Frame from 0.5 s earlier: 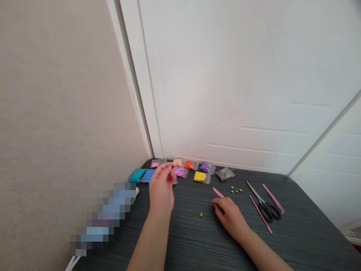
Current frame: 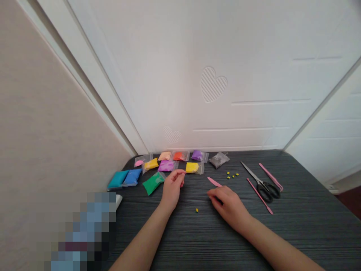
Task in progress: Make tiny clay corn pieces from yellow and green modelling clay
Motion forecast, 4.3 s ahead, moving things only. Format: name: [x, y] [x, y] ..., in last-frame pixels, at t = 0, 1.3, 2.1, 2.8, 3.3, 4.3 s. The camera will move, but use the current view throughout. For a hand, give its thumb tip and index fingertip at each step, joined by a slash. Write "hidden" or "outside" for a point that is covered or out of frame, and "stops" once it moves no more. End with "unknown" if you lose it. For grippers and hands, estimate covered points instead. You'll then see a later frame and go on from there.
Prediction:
right hand: [213, 198]/[207, 196] [214, 201]/[218, 201] [216, 201]/[219, 201] [216, 201]/[218, 202] [216, 200]/[217, 200] [215, 195]/[212, 191]

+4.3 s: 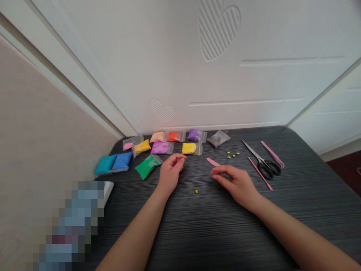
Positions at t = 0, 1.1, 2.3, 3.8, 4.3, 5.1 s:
right hand: [217, 177]/[213, 174] [223, 168]/[221, 174] [222, 171]/[221, 172] [215, 174]/[217, 174] [210, 180]/[212, 178] [211, 184]/[213, 184]

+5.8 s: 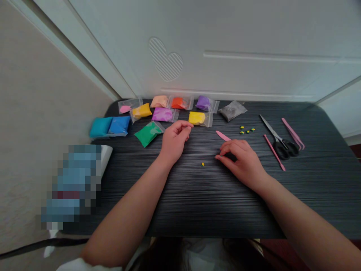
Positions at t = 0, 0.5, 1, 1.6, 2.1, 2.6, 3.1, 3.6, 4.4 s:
right hand: [220, 157]/[222, 156] [219, 158]/[213, 153] [217, 158]/[212, 151] [214, 156]/[211, 155] [216, 159]/[213, 154] [219, 165]/[212, 157] [219, 167]/[212, 159] [219, 169]/[211, 160] [221, 163]/[213, 154]

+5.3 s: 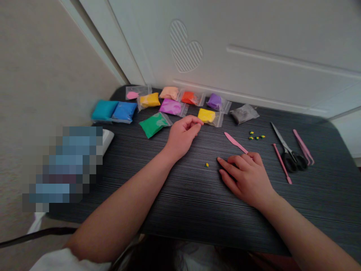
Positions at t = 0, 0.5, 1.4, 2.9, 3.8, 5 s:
right hand: [224, 174]/[218, 161] [224, 173]/[218, 161] [222, 172]/[216, 160] [230, 164]/[225, 158] [227, 166]/[222, 160] [227, 167]/[223, 160]

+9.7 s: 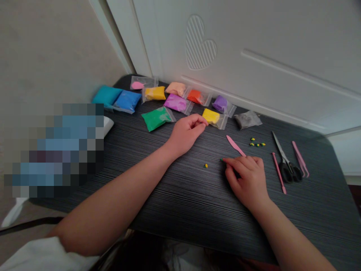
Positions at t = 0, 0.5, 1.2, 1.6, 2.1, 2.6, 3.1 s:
tiny green clay piece: [222, 160] [223, 160] [221, 161] [226, 155] [233, 146] [229, 142] [226, 145]
left hand: [204, 126]/[208, 127] [204, 126]/[208, 127] [204, 126]/[209, 127] [204, 126]/[208, 127] [207, 127]/[210, 123] [226, 148]/[224, 146] [226, 148]/[224, 149]
right hand: [228, 167]/[223, 162] [228, 168]/[224, 161] [225, 165]/[225, 159] [223, 161]/[221, 160] [235, 150]/[231, 153] [234, 144]/[228, 144] [231, 146]/[226, 148]

